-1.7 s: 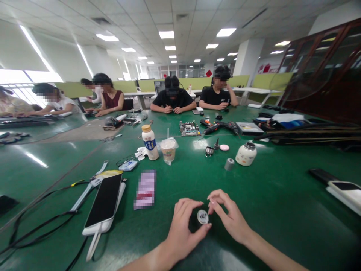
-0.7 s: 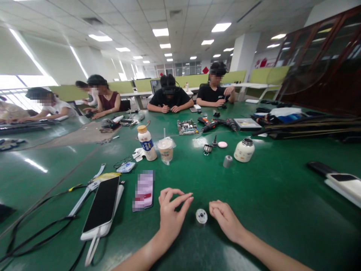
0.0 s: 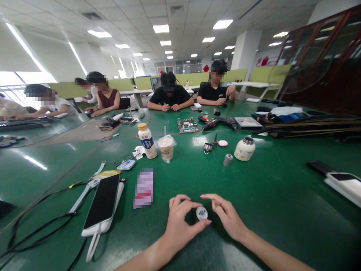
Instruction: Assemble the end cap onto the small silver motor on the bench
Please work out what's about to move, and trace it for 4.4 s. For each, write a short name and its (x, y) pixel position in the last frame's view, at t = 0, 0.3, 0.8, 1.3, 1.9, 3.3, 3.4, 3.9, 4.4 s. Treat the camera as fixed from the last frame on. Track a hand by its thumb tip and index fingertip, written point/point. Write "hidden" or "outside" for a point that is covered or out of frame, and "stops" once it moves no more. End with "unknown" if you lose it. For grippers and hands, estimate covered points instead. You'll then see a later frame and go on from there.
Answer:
left hand: (207, 221)/(202, 206) (207, 222)/(202, 209) (204, 219)/(202, 210) (208, 223)/(202, 208) (208, 222)/(202, 210) (188, 194)/(189, 190) (187, 194)/(188, 191) (199, 210)/(199, 206) (204, 214)/(204, 208)
right hand: (212, 203)/(203, 202) (215, 206)/(209, 217) (199, 213)/(197, 213) (212, 187)/(210, 186) (199, 214)/(196, 211) (206, 199)/(215, 225) (206, 200)/(214, 226) (203, 203)/(210, 225) (204, 202)/(210, 223)

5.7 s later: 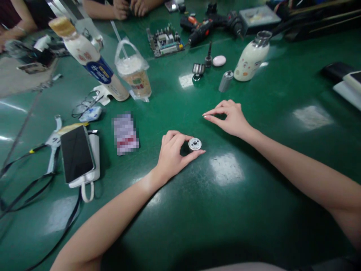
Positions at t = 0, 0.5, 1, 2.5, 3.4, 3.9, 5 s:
left hand: (203, 153)/(193, 142) (203, 154)/(193, 142) (203, 153)/(193, 142) (203, 153)/(193, 143) (197, 143)/(198, 141) (173, 128)/(173, 127) (190, 149)/(190, 129)
right hand: (204, 118)/(204, 115) (199, 132)/(195, 130) (198, 138)/(209, 144) (192, 143)/(198, 146) (209, 128)/(216, 146) (212, 123)/(210, 135) (205, 136)/(198, 135)

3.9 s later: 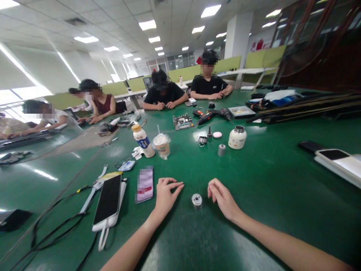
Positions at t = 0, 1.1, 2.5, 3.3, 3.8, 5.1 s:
left hand: (182, 183)/(182, 181) (194, 204)/(193, 186) (193, 202)/(196, 195) (202, 208)/(201, 195) (204, 210)/(202, 196) (204, 210)/(202, 196)
right hand: (209, 183)/(210, 192) (207, 193)/(202, 191) (205, 192)/(202, 198) (200, 201)/(198, 197) (204, 182)/(203, 182) (201, 193)/(203, 196)

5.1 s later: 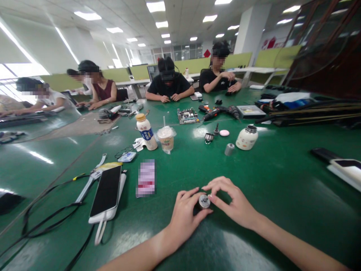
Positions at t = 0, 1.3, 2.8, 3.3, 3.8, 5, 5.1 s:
left hand: (210, 211)/(208, 197) (210, 211)/(209, 198) (211, 213)/(208, 196) (212, 213)/(208, 196) (204, 202)/(208, 198) (201, 198)/(207, 196) (202, 199)/(207, 197)
right hand: (209, 195)/(211, 198) (207, 199)/(219, 209) (210, 190)/(221, 199) (212, 191)/(215, 187) (214, 194)/(216, 206) (213, 197)/(219, 207) (213, 196)/(220, 207)

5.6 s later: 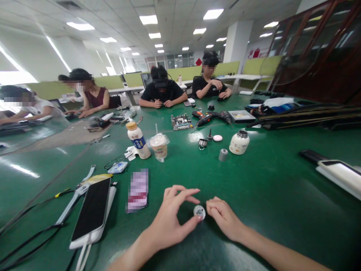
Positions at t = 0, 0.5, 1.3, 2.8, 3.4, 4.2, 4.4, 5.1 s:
left hand: (195, 215)/(199, 191) (198, 214)/(201, 196) (199, 212)/(199, 194) (191, 219)/(203, 198) (181, 190)/(180, 179) (201, 213)/(197, 199) (204, 220)/(187, 199) (181, 191)/(178, 180)

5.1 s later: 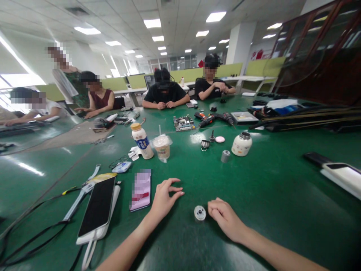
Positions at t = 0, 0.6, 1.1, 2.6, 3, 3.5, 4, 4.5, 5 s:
left hand: (184, 191)/(181, 181) (204, 214)/(202, 201) (194, 218)/(207, 202) (195, 219)/(207, 200) (201, 211)/(200, 195) (182, 190)/(181, 181) (203, 213)/(203, 205) (196, 214)/(207, 205) (199, 213)/(203, 200)

